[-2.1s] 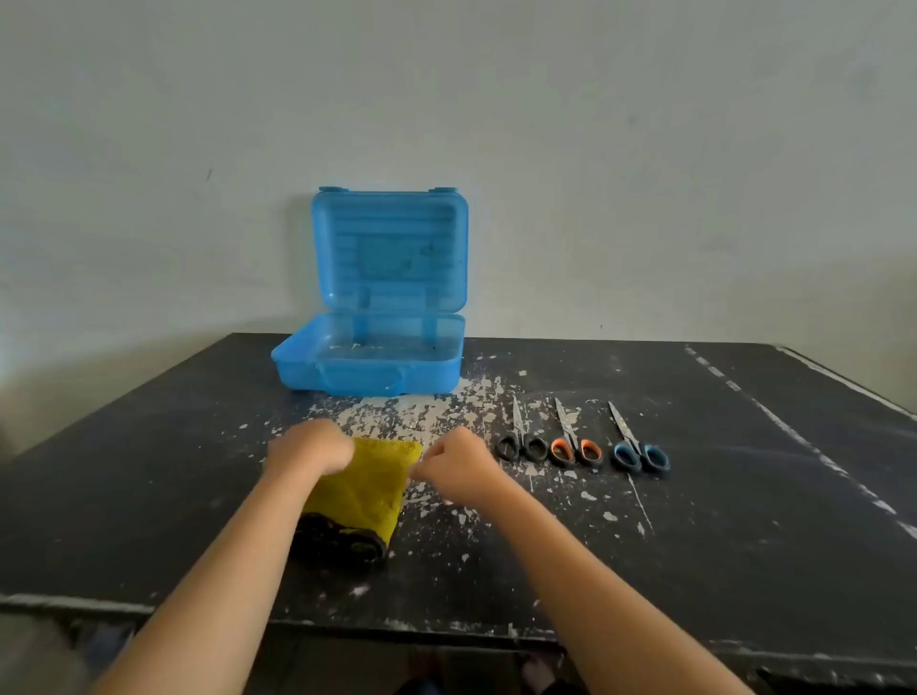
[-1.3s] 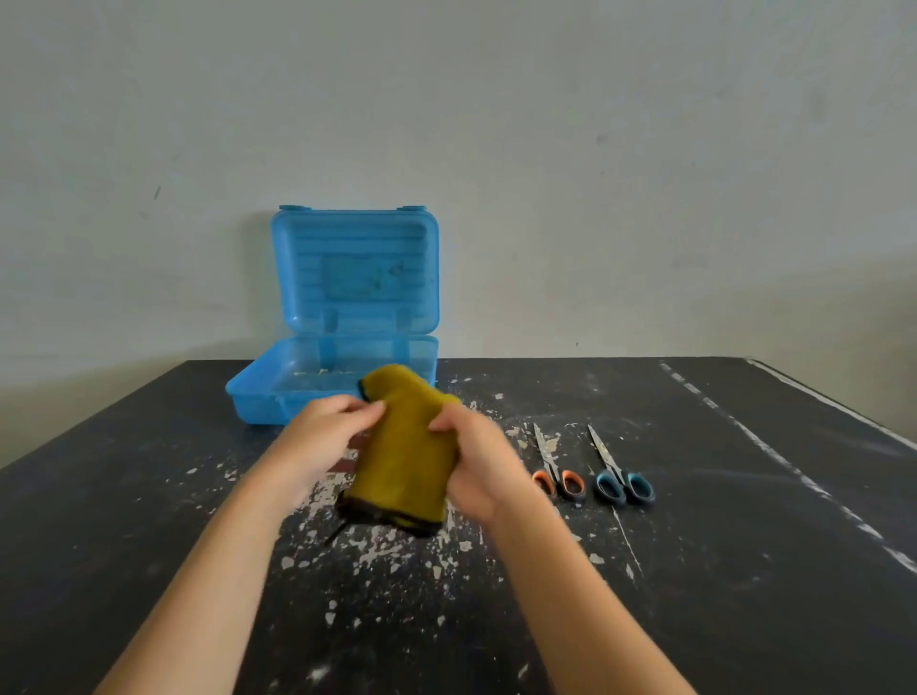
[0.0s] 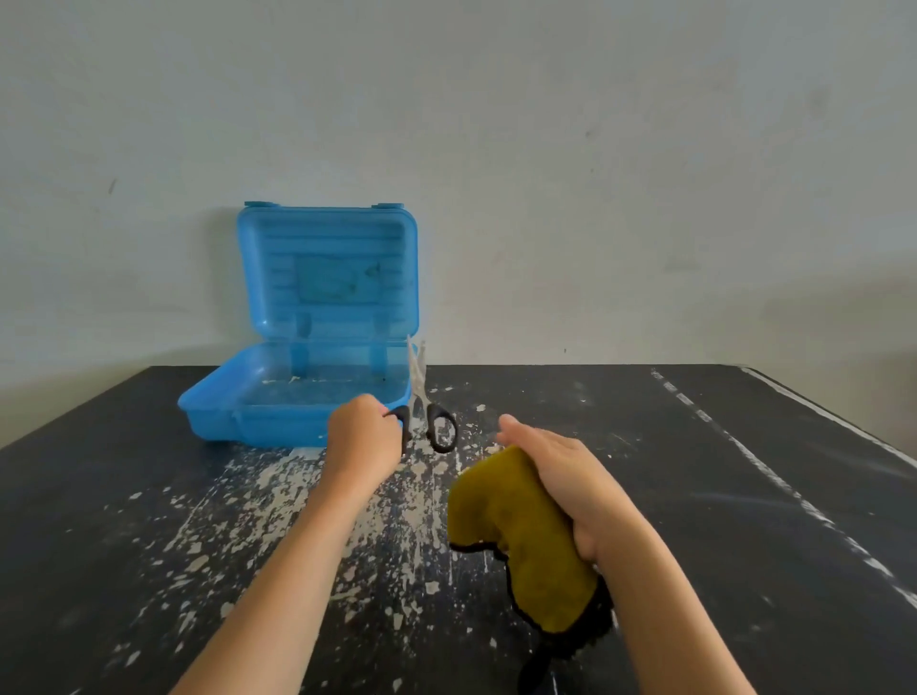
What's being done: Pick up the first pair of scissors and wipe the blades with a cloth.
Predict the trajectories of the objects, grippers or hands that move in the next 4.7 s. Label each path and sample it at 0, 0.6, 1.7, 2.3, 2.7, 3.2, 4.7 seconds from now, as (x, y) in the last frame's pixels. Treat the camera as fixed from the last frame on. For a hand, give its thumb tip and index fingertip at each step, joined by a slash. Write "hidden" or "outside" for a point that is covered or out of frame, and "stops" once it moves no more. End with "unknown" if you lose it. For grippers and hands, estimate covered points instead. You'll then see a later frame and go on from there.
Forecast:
yellow cloth with black trim: (530, 545) (487, 560) (456, 492) (428, 501) (423, 507) (418, 518) (427, 505)
black-handled scissors: (421, 401) (415, 432) (371, 388) (368, 450) (378, 453) (377, 461) (378, 462)
left hand: (378, 409)/(384, 431) (389, 458)/(405, 458) (391, 407)/(359, 421) (392, 471)/(369, 469) (402, 472)/(374, 481) (399, 481)/(366, 489) (397, 483)/(355, 500)
right hand: (500, 413)/(491, 431) (441, 471)/(435, 477) (435, 458)/(445, 466) (424, 434)/(419, 429) (408, 447)/(407, 422) (410, 445)/(411, 448) (426, 430)/(425, 426)

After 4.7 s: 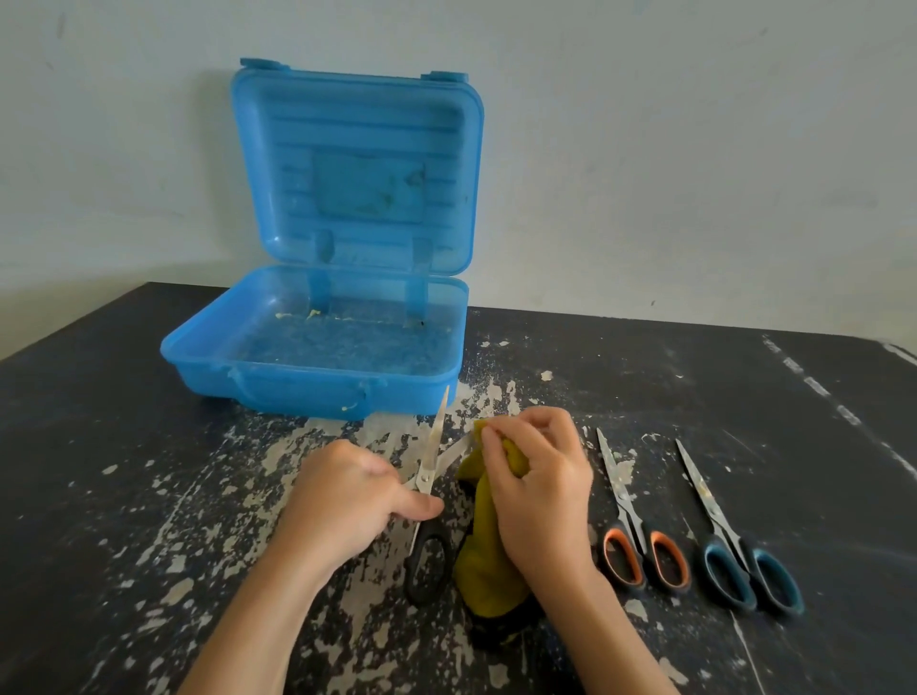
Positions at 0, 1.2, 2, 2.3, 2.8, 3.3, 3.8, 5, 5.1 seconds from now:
yellow cloth with black trim: (489, 537) (467, 568) (477, 547) (465, 559) (480, 554) (473, 559) (480, 550) (475, 552) (471, 552)
left hand: (448, 502)/(389, 519) (454, 492)/(419, 485) (452, 484)/(417, 466) (454, 491)/(416, 477) (459, 508)/(411, 509) (444, 495)/(400, 511) (448, 498)/(401, 508) (460, 490)/(420, 472) (459, 493)/(416, 492)
right hand: (490, 427)/(488, 420) (447, 461)/(445, 464) (469, 435)/(461, 434) (441, 463)/(433, 463) (483, 438)/(478, 439) (453, 453)/(453, 435) (480, 436)/(475, 434) (464, 445)/(462, 440) (458, 452)/(452, 452)

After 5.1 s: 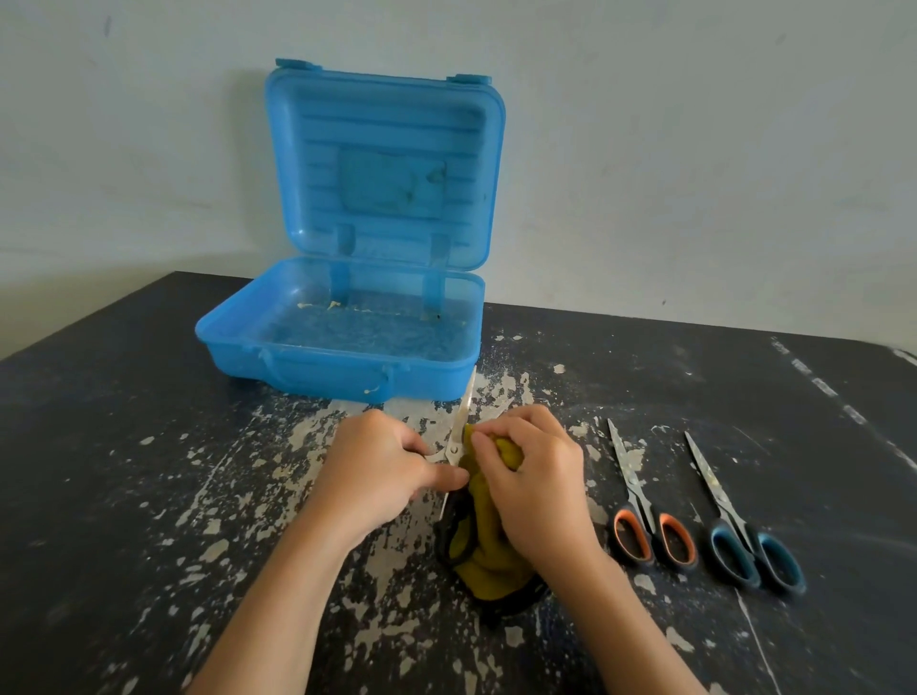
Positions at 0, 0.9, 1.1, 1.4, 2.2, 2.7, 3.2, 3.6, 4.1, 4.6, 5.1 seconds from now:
yellow cloth with black trim: (489, 524) (480, 551) (477, 550) (477, 546) (470, 538) (502, 513) (501, 517) (465, 543) (491, 508) (499, 508) (486, 518)
black-handled scissors: (453, 459) (443, 450) (437, 450) (432, 448) (427, 460) (449, 481) (453, 482) (434, 481) (445, 477) (456, 476) (454, 477)
left hand: (479, 468)/(438, 467) (425, 356)/(416, 472) (411, 359)/(416, 461) (413, 365)/(409, 459) (461, 483)/(435, 447) (471, 502)/(440, 465) (476, 505)/(443, 457) (450, 500)/(417, 486) (475, 502)/(426, 469) (488, 509)/(441, 466) (484, 508)/(438, 467)
right hand: (477, 432)/(472, 431) (448, 466)/(436, 465) (444, 462)/(435, 458) (447, 459)/(437, 457) (448, 445)/(439, 433) (524, 409)/(517, 397) (517, 416)/(508, 410) (454, 455)/(445, 455) (514, 407)/(505, 397) (518, 417)/(507, 410) (487, 430)/(481, 420)

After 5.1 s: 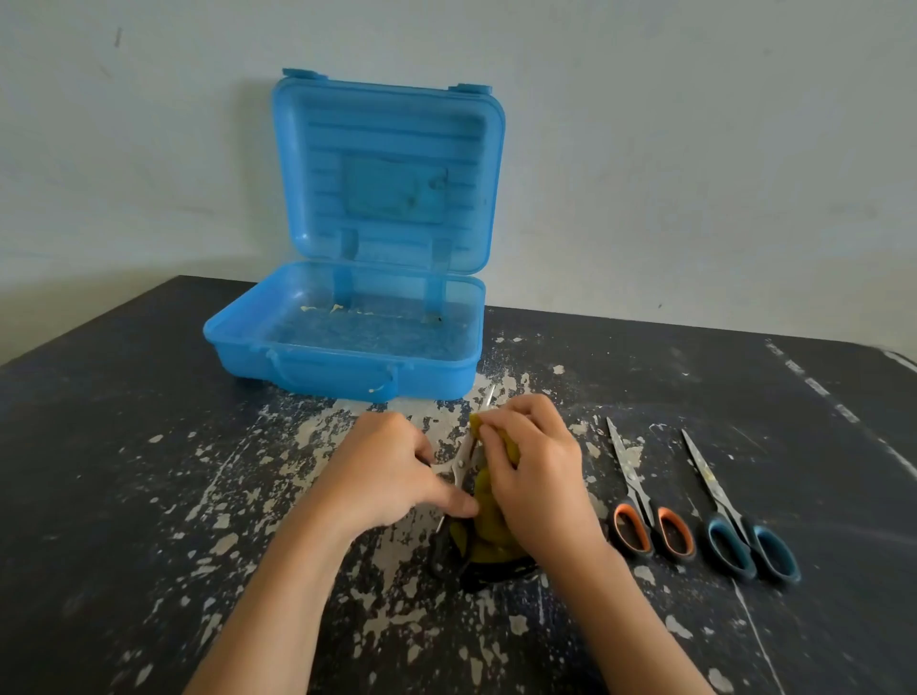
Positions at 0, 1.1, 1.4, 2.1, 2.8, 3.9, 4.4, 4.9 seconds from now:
yellow cloth with black trim: (490, 512) (483, 527) (505, 503) (483, 527) (519, 497) (497, 501) (491, 505) (476, 528)
black-handled scissors: (458, 471) (452, 470) (455, 463) (448, 461) (459, 483) (453, 461) (449, 463) (439, 458)
left hand: (488, 501)/(443, 463) (474, 490)/(436, 470) (486, 482)/(435, 442) (478, 482)/(432, 455) (480, 512)/(443, 467) (475, 473)/(428, 433) (482, 485)/(437, 460) (466, 483)/(437, 466)
right hand: (491, 426)/(484, 417) (461, 438)/(453, 427) (499, 409)/(488, 403) (466, 444)/(456, 433) (549, 395)/(538, 395) (487, 418)/(476, 407) (478, 430)/(464, 421) (446, 445)/(436, 431)

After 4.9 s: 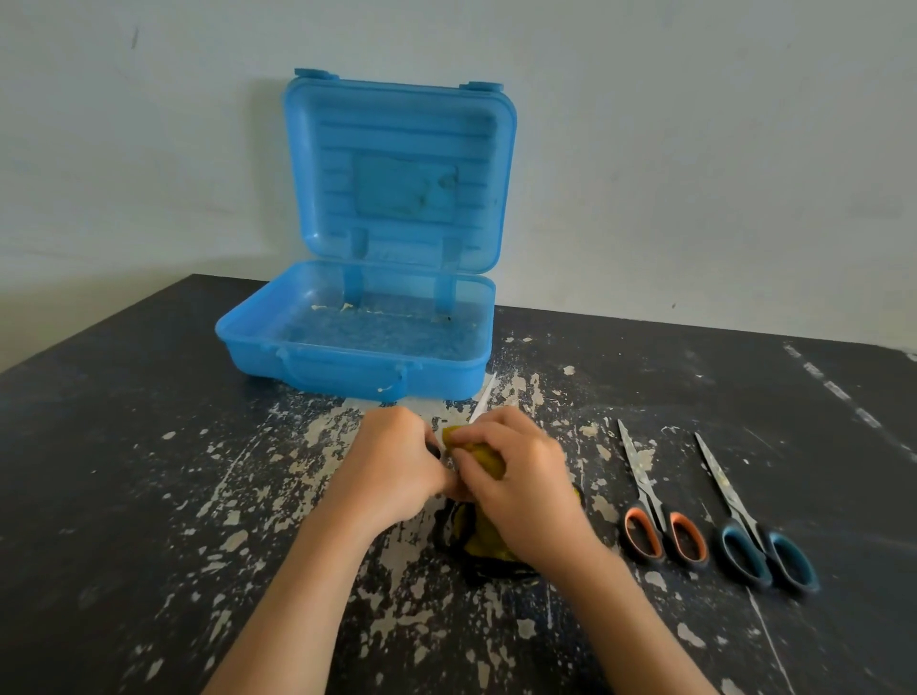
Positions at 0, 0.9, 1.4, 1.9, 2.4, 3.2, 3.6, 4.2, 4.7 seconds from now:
yellow cloth with black trim: (484, 530) (496, 532) (502, 514) (526, 497) (520, 505) (589, 509) stops
black-handled scissors: (447, 459) (454, 445) (463, 465) (463, 472) (466, 470) (451, 398) (471, 378) (441, 376) (437, 400)
left hand: (475, 484)/(445, 466) (484, 478)/(439, 437) (491, 500)/(445, 451) (484, 509)/(444, 480) (487, 512)/(450, 474) (429, 398)/(458, 420) (457, 396)/(491, 397) (462, 381)/(479, 408) (456, 391)/(431, 439)
right hand: (455, 446)/(445, 431) (469, 465)/(459, 460) (485, 437)/(474, 424) (557, 399)/(549, 388) (554, 411)/(545, 406) (436, 440)/(448, 431) (453, 449)/(466, 412) (513, 404)/(475, 406) (565, 394)/(550, 417)

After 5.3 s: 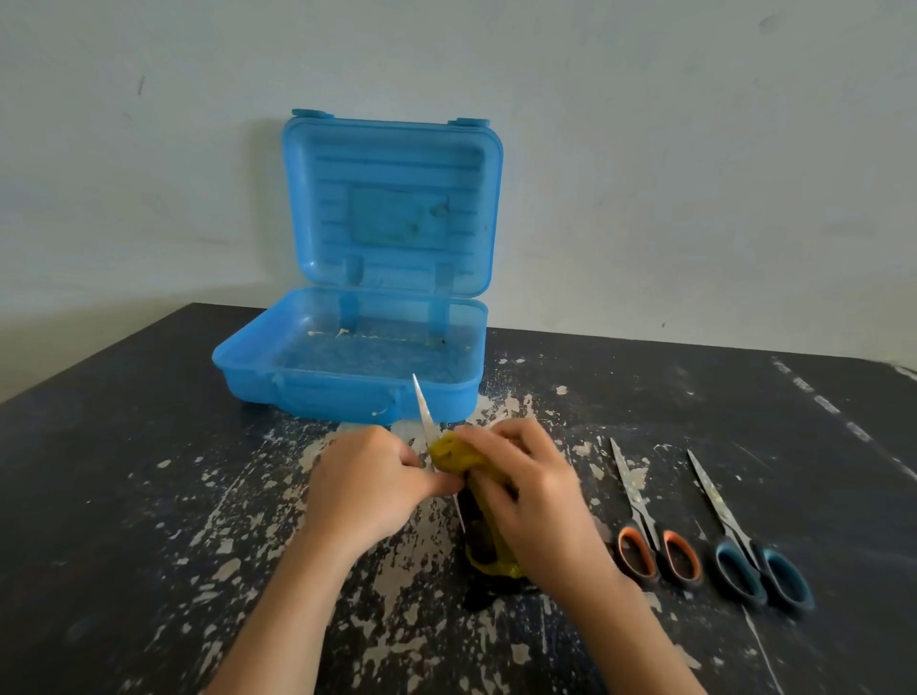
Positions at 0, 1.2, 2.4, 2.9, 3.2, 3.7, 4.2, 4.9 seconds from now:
yellow cloth with black trim: (490, 519) (522, 504) (529, 514) (505, 517) (494, 538) (491, 546) (525, 497) (483, 542)
black-handled scissors: (441, 461) (435, 467) (443, 470) (448, 467) (440, 465) (442, 458) (447, 465) (453, 497)
left hand: (474, 467)/(415, 498) (465, 473)/(402, 498) (472, 478)/(396, 510) (479, 470)/(415, 493) (470, 463)/(413, 493) (478, 454)/(425, 487) (487, 500)/(439, 478) (484, 540)/(418, 503)
right hand: (471, 460)/(454, 424) (522, 422)/(523, 393) (562, 418)/(553, 408) (497, 448)/(479, 429) (477, 470)/(459, 466) (467, 480)/(448, 477) (544, 412)/(535, 380) (465, 439)/(464, 443)

